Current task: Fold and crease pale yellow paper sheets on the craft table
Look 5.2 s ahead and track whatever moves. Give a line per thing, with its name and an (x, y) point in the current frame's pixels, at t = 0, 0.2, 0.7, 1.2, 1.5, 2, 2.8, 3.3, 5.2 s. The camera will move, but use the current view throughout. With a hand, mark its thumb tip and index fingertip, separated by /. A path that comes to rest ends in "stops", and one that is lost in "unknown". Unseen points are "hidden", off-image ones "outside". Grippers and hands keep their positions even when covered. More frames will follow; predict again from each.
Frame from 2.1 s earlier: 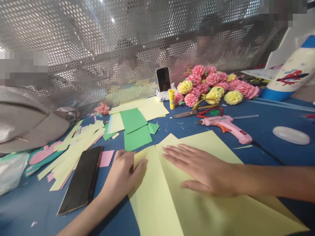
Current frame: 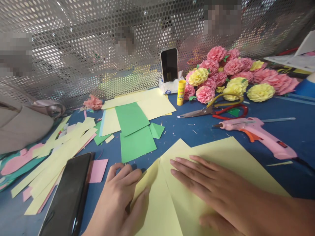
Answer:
pale yellow square paper sheet: (217, 200) (217, 200) (218, 204) (222, 207) (219, 202) (219, 207) (218, 202) stops
pale yellow paper strip: (157, 203) (157, 203) (154, 209) (152, 211) (153, 209) (151, 213) (143, 203) (142, 202) (112, 91)
left hand: (143, 186)/(139, 203) (143, 189)/(138, 204) (153, 198)/(142, 203) (141, 187)/(135, 204) (140, 187)/(137, 202) (138, 187)/(134, 203) (138, 192)/(127, 208) (138, 211)/(138, 203) (117, 109)/(116, 102)
right hand: (200, 214)/(174, 177) (200, 214)/(174, 177) (200, 217)/(174, 173) outside/(178, 199) outside/(179, 199) outside/(179, 207) outside/(179, 225) outside/(178, 235) outside

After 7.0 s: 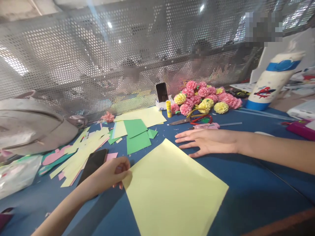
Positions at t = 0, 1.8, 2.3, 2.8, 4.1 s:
pale yellow square paper sheet: (173, 187) (162, 149) (166, 159) (166, 159) (161, 158)
left hand: (133, 170)/(127, 174) (142, 148)/(146, 144) (137, 144)/(143, 144) (135, 144)/(142, 147) unknown
right hand: (182, 139)/(175, 137) (183, 143)/(181, 142) (188, 149)/(188, 147) (187, 148)/(192, 146) (185, 146)/(181, 139)

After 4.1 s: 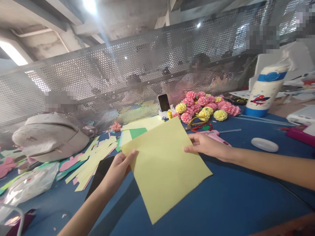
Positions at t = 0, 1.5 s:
pale yellow square paper sheet: (163, 164) (171, 178)
right hand: (184, 152)/(181, 146) (168, 162)/(163, 147)

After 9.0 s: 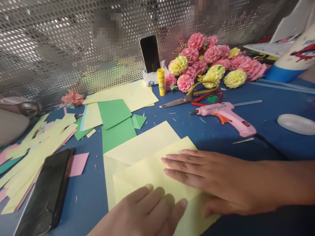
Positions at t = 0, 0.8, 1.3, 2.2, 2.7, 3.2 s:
pale yellow square paper sheet: (160, 184) (165, 174) (160, 188) (166, 185) (173, 194) (168, 178)
left hand: (183, 229)/(187, 202) (220, 222)/(211, 188) unknown
right hand: (202, 215)/(166, 174) (200, 172)/(170, 157) (198, 184)/(169, 162) (191, 173)/(172, 139) (197, 163)/(189, 158) unknown

